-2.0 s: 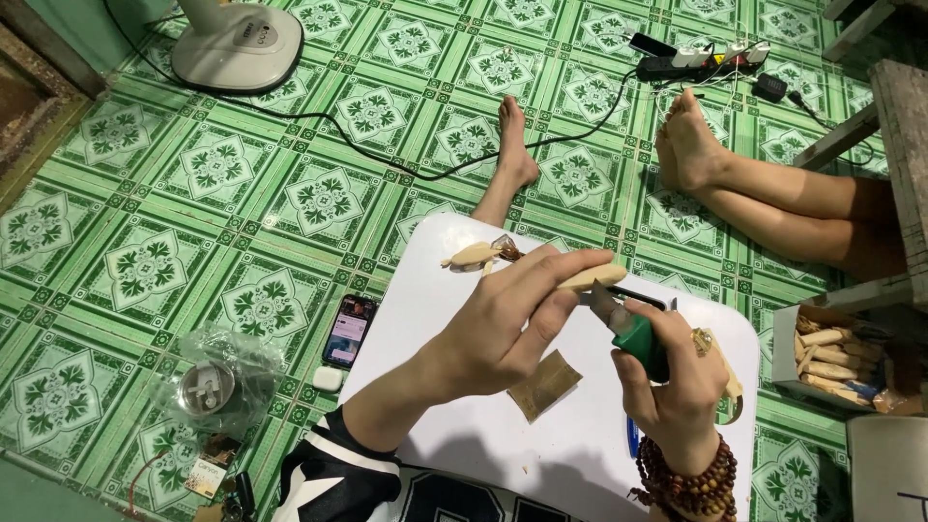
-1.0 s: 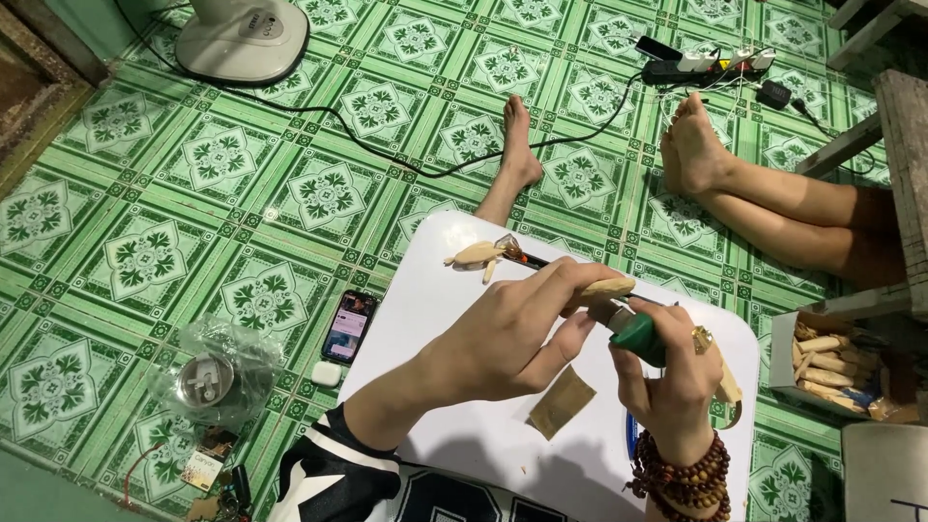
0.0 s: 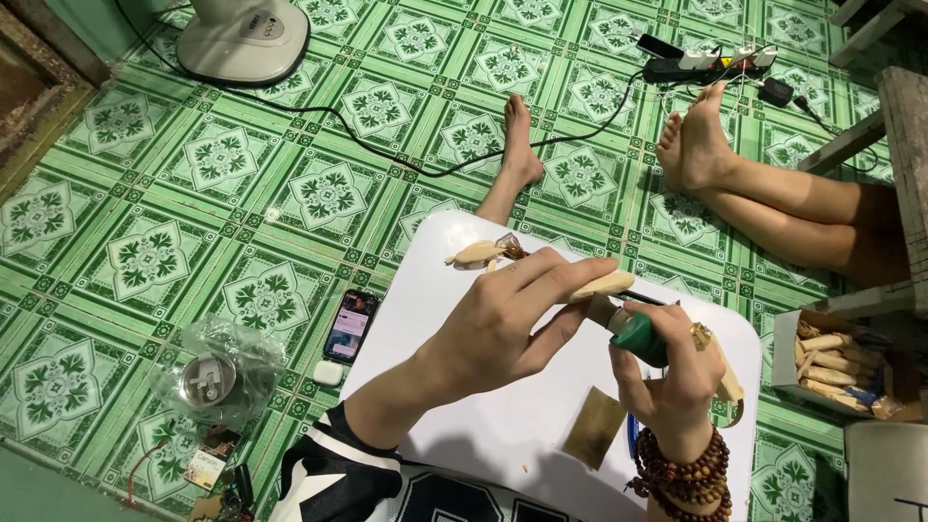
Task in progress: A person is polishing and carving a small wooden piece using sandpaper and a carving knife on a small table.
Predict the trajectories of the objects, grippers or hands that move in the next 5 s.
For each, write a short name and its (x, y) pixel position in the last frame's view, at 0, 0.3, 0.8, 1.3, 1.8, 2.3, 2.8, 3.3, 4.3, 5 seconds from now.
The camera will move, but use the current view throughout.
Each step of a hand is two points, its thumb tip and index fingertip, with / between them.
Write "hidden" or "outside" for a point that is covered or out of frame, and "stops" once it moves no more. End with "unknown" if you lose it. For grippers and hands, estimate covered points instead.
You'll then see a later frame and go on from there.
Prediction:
small oval wooden piece: (599, 286) (597, 281) (592, 280) (581, 274) (581, 278) (579, 279) (593, 294) (602, 298) (590, 307) (590, 295)
green-handled carving knife: (634, 332) (640, 329) (634, 342) (644, 340) (658, 336) (647, 343) (629, 346) (627, 337) (631, 341) (652, 336)
left hand: (585, 304)/(612, 262) (588, 300)/(607, 255) (572, 286)/(598, 249) (572, 282)/(591, 243) (565, 282)/(591, 246) (584, 299)/(589, 248) (587, 336)/(616, 286) (608, 340)/(607, 295) (612, 357)/(595, 320) (615, 326)/(602, 309)
right hand: (625, 346)/(632, 310) (632, 340)/(641, 308) (628, 357)/(633, 320) (636, 356)/(646, 318) (651, 354)/(661, 319) (639, 358)/(648, 321) (622, 363)/(635, 322) (613, 352)/(644, 310) (619, 362)/(644, 315) (646, 360)/(660, 318)

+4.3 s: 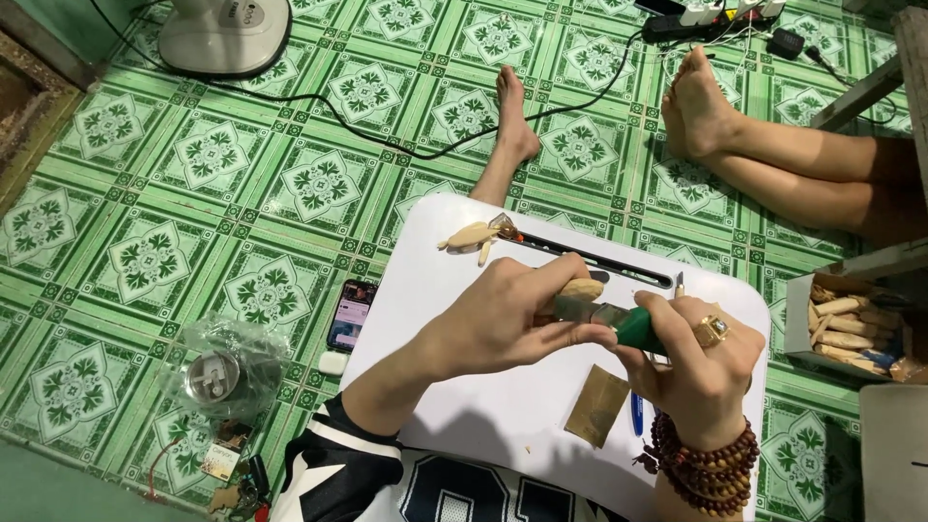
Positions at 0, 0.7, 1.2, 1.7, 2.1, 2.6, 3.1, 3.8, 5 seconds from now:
small oval wooden piece: (579, 291) (577, 279) (592, 276) (596, 275) (598, 264) (599, 268) (578, 288) (564, 298) (593, 272)
green-handled carving knife: (626, 323) (648, 317) (622, 320) (625, 317) (630, 317) (626, 314) (628, 323) (645, 310) (624, 311)
left hand: (603, 344)/(586, 305) (604, 311)/(591, 294) (605, 330)/(622, 264) (606, 319)/(610, 287) (612, 325)/(621, 239) (609, 309)/(613, 271) (618, 354)/(595, 301) (616, 324)/(567, 311) (610, 314)/(612, 284)
right hand: (614, 346)/(639, 295) (642, 344)/(658, 297) (612, 344)/(631, 303) (612, 336)/(646, 297) (615, 338)/(640, 304) (607, 333)/(644, 295) (619, 350)/(644, 303) (629, 333)/(667, 290) (602, 330)/(643, 297)

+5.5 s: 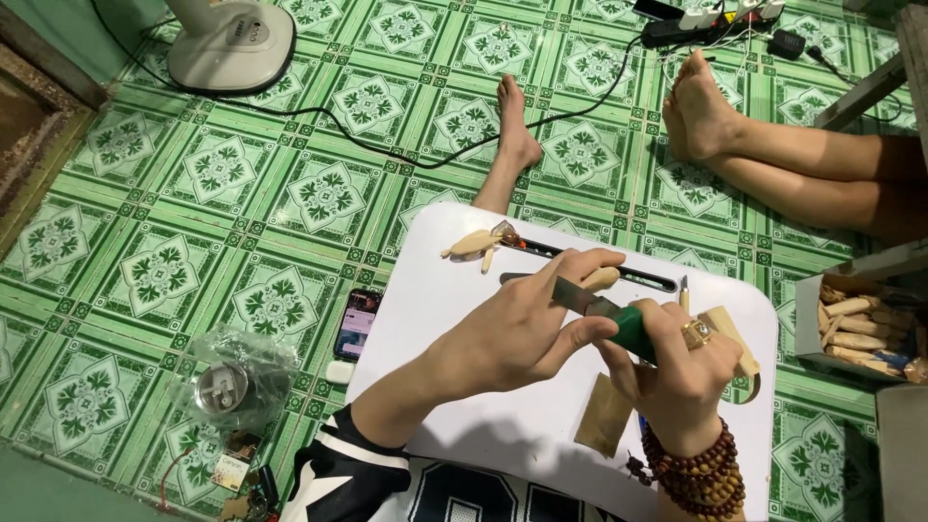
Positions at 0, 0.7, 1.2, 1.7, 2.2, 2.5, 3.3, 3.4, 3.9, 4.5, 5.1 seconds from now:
small oval wooden piece: (597, 278) (590, 284) (585, 289) (584, 280) (577, 275) (592, 274) (574, 284) (577, 274) (581, 286) (579, 279) (582, 290)
green-handled carving knife: (624, 322) (665, 309) (635, 323) (627, 320) (666, 309) (637, 314) (642, 308) (652, 312) (628, 325) (666, 314) (633, 328)
left hand: (608, 329)/(615, 278) (592, 299)/(596, 278) (612, 341)/(600, 300) (609, 332)/(591, 295) (618, 331)/(600, 283) (617, 331)/(606, 284) (613, 310)/(576, 296) (616, 319)/(585, 290) (609, 337)/(573, 308) (601, 298)/(583, 296) (607, 343)/(584, 304)
right hand: (603, 339)/(634, 308) (644, 332)/(670, 301) (621, 347)/(649, 306) (612, 338)/(643, 306) (646, 330)/(674, 294) (619, 337)/(650, 302) (621, 323)/(661, 297) (637, 331)/(668, 297) (599, 335)/(643, 305) (649, 334)/(674, 299) (613, 348)/(647, 305)

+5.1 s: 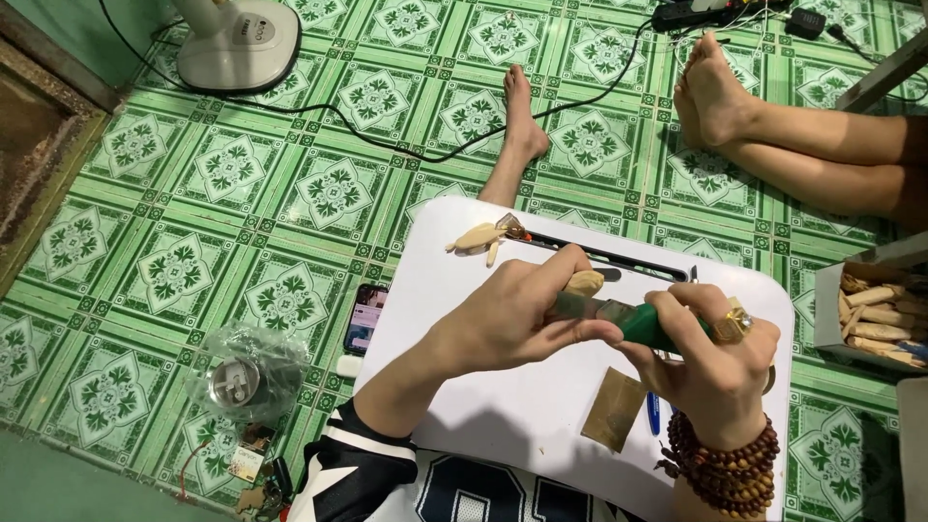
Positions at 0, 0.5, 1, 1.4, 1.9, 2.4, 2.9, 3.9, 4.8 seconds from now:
small oval wooden piece: (581, 284) (579, 274) (588, 273) (583, 281) (592, 275) (601, 275) (589, 270) (583, 271) (592, 279)
green-handled carving knife: (637, 322) (675, 312) (635, 314) (630, 319) (631, 319) (635, 319) (666, 310) (659, 309) (645, 320)
left hand: (608, 338)/(584, 298) (599, 290)/(591, 282) (608, 321)/(596, 288) (607, 330)/(592, 292) (603, 321)/(602, 285) (611, 324)/(606, 278) (615, 341)/(604, 265) (614, 331)/(601, 268) (613, 333)/(603, 273)
right hand: (617, 343)/(652, 298) (658, 335)/(686, 296) (612, 333)/(650, 296) (611, 341)/(648, 302) (611, 338)/(644, 298) (610, 339)/(655, 303) (641, 327)/(675, 292) (650, 337)/(676, 276) (643, 349)/(666, 288)

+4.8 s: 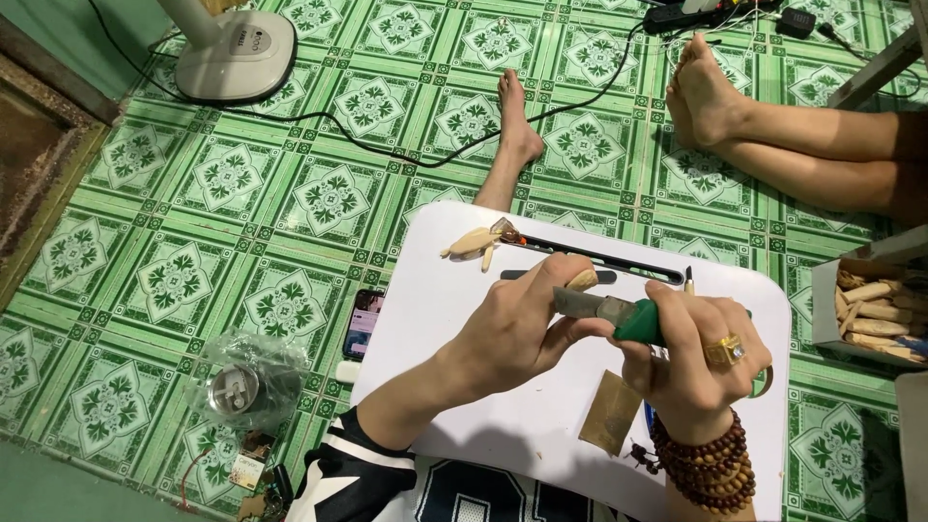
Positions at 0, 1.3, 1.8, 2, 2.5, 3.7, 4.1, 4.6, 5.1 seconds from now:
small oval wooden piece: (580, 280) (569, 289) (564, 274) (563, 267) (548, 283) (565, 271) (578, 272) (564, 267) (580, 270)
green-handled carving knife: (634, 319) (661, 296) (631, 301) (618, 297) (652, 298) (647, 311) (624, 316) (651, 303) (623, 311)
left hand: (602, 333)/(591, 273) (598, 314)/(582, 292) (597, 329)/(583, 287) (598, 313)/(568, 286) (602, 324)/(556, 295) (592, 299)/(602, 270) (591, 315)/(591, 272) (600, 320)/(582, 275) (596, 310)/(590, 263)
right hand: (631, 348)/(653, 287) (650, 318)/(691, 271) (622, 317)/(644, 272) (612, 319)/(632, 272) (644, 319)/(668, 268) (627, 327)/(659, 284) (612, 338)/(640, 288) (634, 323)/(662, 281) (609, 329)/(642, 286)

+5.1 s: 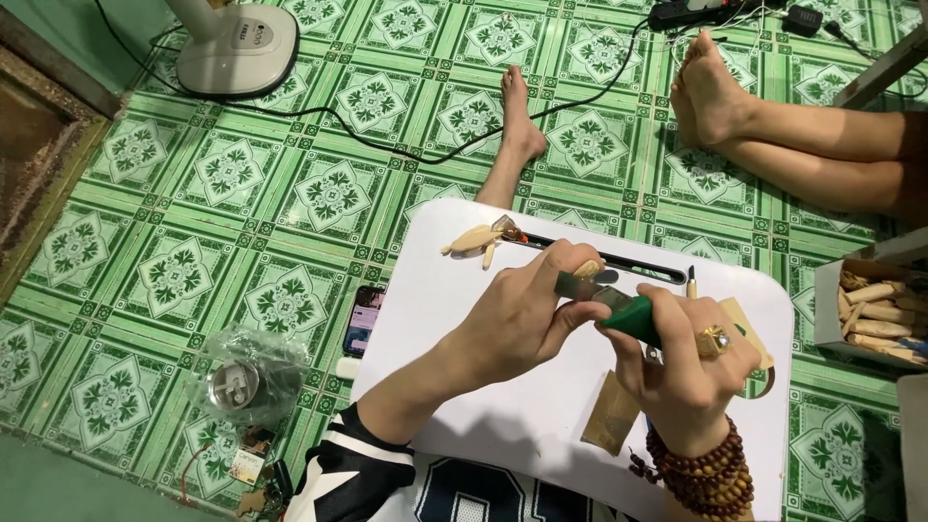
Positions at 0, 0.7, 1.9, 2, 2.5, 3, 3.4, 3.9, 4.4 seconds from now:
small oval wooden piece: (584, 270) (564, 282) (591, 284) (589, 284) (567, 281) (575, 291) (555, 294) (591, 266) (582, 292)
green-handled carving knife: (628, 312) (636, 313) (632, 320) (631, 320) (651, 315) (627, 320) (629, 313) (635, 311) (698, 290)
left hand: (601, 311)/(595, 263) (609, 334)/(573, 299) (606, 335)/(601, 285) (604, 337)/(601, 284) (616, 344)/(573, 304) (608, 340)/(570, 314) (604, 329)/(573, 306) (604, 322)/(607, 255) (608, 307)/(585, 297)
right hand: (614, 330)/(647, 286) (622, 336)/(647, 288) (617, 341)/(646, 293) (608, 340)/(645, 294) (637, 335)/(661, 289) (611, 338)/(635, 292) (612, 331)/(645, 290) (612, 324)/(643, 290) (676, 287)/(705, 274)

